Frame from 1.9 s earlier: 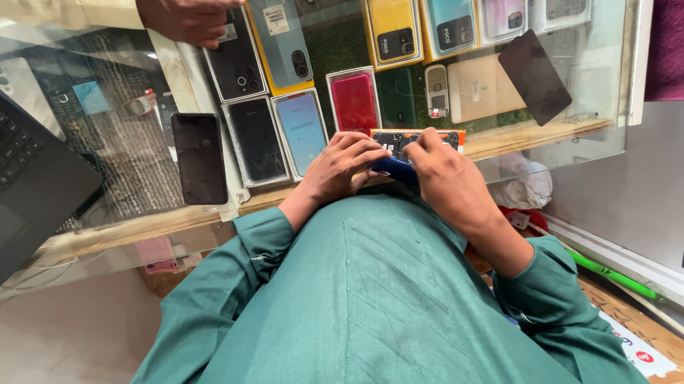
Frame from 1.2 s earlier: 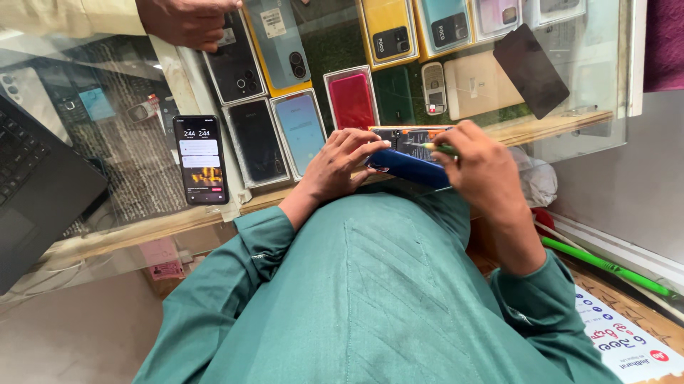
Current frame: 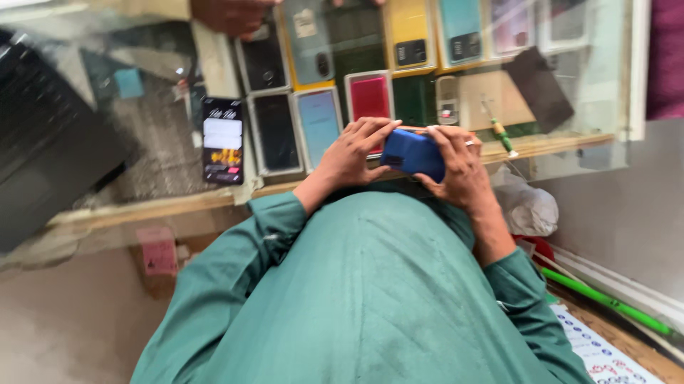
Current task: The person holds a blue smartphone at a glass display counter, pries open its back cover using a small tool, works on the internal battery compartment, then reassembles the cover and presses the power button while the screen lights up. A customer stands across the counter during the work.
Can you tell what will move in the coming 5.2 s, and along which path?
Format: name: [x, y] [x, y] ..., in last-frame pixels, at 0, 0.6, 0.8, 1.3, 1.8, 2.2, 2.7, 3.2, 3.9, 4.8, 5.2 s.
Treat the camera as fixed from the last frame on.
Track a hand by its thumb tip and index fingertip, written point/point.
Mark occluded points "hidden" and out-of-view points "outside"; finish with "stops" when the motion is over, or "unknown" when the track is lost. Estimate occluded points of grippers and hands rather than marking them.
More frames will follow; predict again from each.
blue smartphone with loose back cover: [417, 154] [416, 147] [419, 144] [418, 144] [412, 117] [415, 105] [416, 91] [413, 94] [391, 89] [404, 90] [403, 108]
left hand: [388, 171]/[397, 120] [392, 168]/[402, 118] [390, 165]/[401, 116] [389, 166]/[400, 112] [403, 118]/[391, 67] [433, 89]/[419, 81] [443, 88]/[405, 70] [420, 118]/[407, 67] [400, 116]/[408, 60] [417, 107]/[403, 57] [425, 111]/[419, 77]
right hand: [416, 178]/[429, 123] [426, 174]/[424, 118] [430, 168]/[422, 115] [430, 168]/[417, 119] [409, 135]/[411, 88] [413, 89]/[404, 80] [431, 75]/[409, 52] [406, 110]/[411, 76] [430, 107]/[432, 67] [441, 72]/[445, 42] [435, 71]/[436, 44]

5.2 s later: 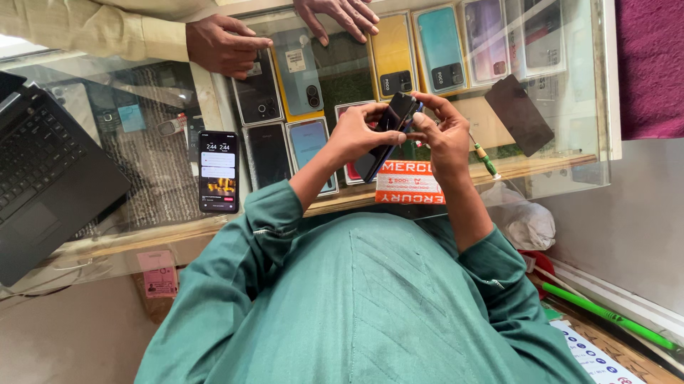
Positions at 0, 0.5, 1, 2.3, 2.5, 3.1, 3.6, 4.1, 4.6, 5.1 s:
blue smartphone with loose back cover: [386, 137] [386, 146] [386, 151] [390, 173] [391, 175] [395, 172] stops
left hand: [406, 139]/[401, 108] [401, 142]/[397, 121] [400, 148]/[398, 132] [404, 181]/[390, 141] [400, 195]/[391, 141] [400, 200]/[380, 136] [405, 200]/[379, 136] [400, 202]/[381, 144] [400, 204]/[380, 144] [405, 205]/[381, 139]
right hand: [411, 105]/[412, 82] [402, 111]/[405, 94] [402, 112]/[404, 97] [410, 143]/[412, 126] [412, 147]/[414, 130] [415, 158]/[418, 130] [414, 180]/[427, 135] [408, 181]/[419, 133] [408, 183]/[420, 134] [415, 188]/[429, 138]

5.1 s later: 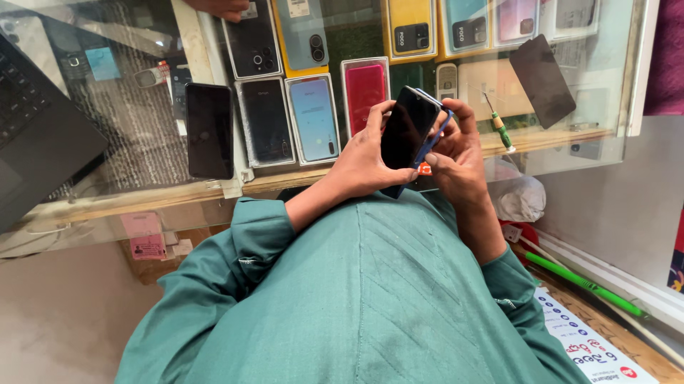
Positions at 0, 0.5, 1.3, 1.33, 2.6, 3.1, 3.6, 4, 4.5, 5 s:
blue smartphone with loose back cover: [410, 140] [414, 138] [417, 140] [417, 140] [415, 141] [415, 139] [403, 127] [403, 129] [412, 136] [416, 137]
thin metal tweezers: hidden hidden hidden hidden hidden hidden hidden [522, 88] [475, 139] [473, 138]
left hand: [416, 175]/[392, 100] [420, 177]/[396, 99] [419, 178]/[397, 103] [419, 179]/[397, 103] [416, 178]/[392, 107] [419, 176]/[394, 101] [409, 164]/[378, 88] [408, 169]/[382, 91] [411, 179]/[394, 98] [415, 177]/[400, 96]
right hand: [429, 157]/[448, 101] [432, 160]/[454, 104] [438, 164]/[461, 110] [437, 164]/[461, 111] [433, 160]/[455, 107] [487, 96]/[491, 83] [473, 80]/[481, 82] [539, 59]/[542, 57] [471, 139]/[480, 138] [472, 134]/[479, 130]

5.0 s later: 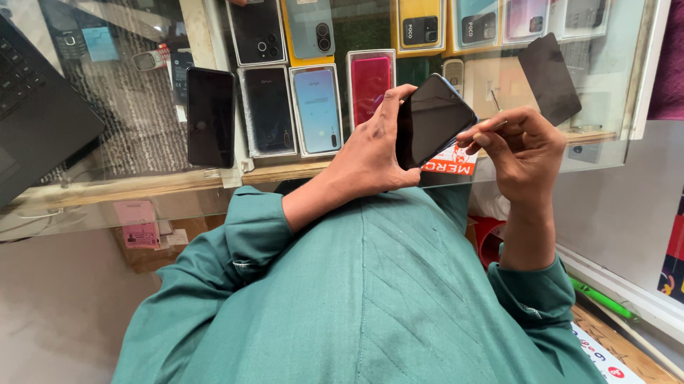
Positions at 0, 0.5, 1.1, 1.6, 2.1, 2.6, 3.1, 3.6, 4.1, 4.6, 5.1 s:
thin metal tweezers: [482, 132] [484, 130] [475, 135] [476, 139] [468, 148] [466, 150] [458, 155] [462, 151] [461, 149] [464, 142] [461, 149]
right hand: [481, 128]/[488, 124] [483, 126]/[492, 122] [474, 127]/[481, 123] [473, 137]/[485, 134] [461, 143]/[474, 138] [460, 145]/[472, 142] [454, 148]/[461, 146] [458, 146]/[468, 143] [456, 146]/[466, 142] [465, 138]/[473, 135] [458, 144]/[467, 141]

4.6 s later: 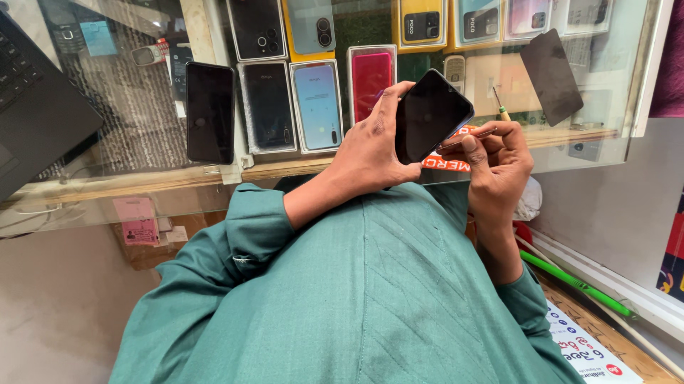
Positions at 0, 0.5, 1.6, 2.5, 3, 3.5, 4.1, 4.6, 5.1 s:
blue smartphone with loose back cover: [422, 125] [423, 124] [409, 126] [406, 127] [409, 127] [414, 128] [419, 127] stops
thin metal tweezers: [466, 139] [464, 146] [449, 150] [420, 164] [426, 164] [493, 145] [464, 140] [465, 133] [467, 131]
left hand: [423, 167]/[408, 82] [428, 164]/[408, 80] [414, 164]/[400, 86] [413, 151]/[394, 89] [414, 154]/[396, 86] [423, 162]/[398, 85] [427, 162]/[399, 82] [427, 163]/[402, 81] [429, 165]/[404, 81]
right hand: [468, 135]/[475, 132] [461, 141]/[469, 138] [464, 139]/[462, 133] [407, 167]/[413, 156] [414, 168]/[419, 160] [527, 129]/[483, 146] [469, 123]/[458, 131] [468, 115]/[458, 134] [477, 114]/[462, 134]

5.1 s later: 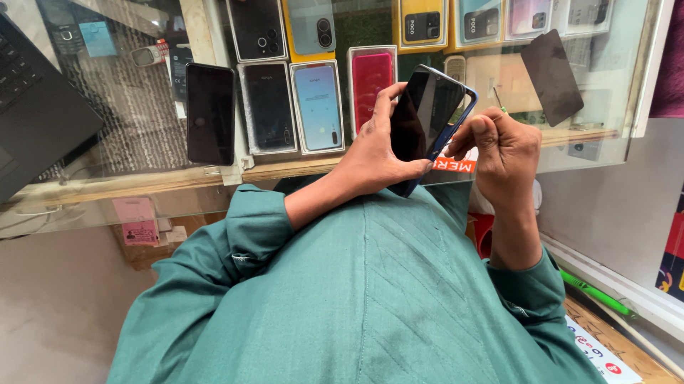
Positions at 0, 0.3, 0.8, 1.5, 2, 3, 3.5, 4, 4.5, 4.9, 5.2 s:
blue smartphone with loose back cover: [424, 128] [426, 128] [423, 127] [417, 125] [416, 127] [422, 119] [409, 156] [401, 167] [398, 167] [399, 163] [399, 162]
thin metal tweezers: [467, 131] [469, 130] [470, 133] [459, 138] [443, 150] [488, 155] [470, 182] [427, 195] [418, 196] [423, 194] [423, 193]
left hand: [430, 165]/[405, 81] [429, 166]/[404, 81] [430, 163]/[398, 80] [428, 159]/[395, 78] [427, 158]/[397, 82] [424, 161]/[404, 72] [397, 191]/[426, 109] [386, 200]/[424, 123] [386, 201]/[417, 125] [390, 200]/[419, 119] [389, 199]/[417, 118]
right hand: [478, 114]/[462, 135] [482, 114]/[463, 135] [492, 119]/[463, 130] [465, 135]/[453, 130] [439, 149]/[437, 144] [523, 145]/[480, 152] [470, 180]/[470, 182] [434, 192]/[437, 191] [429, 192]/[431, 193] [433, 188]/[437, 192] [432, 188]/[437, 192]

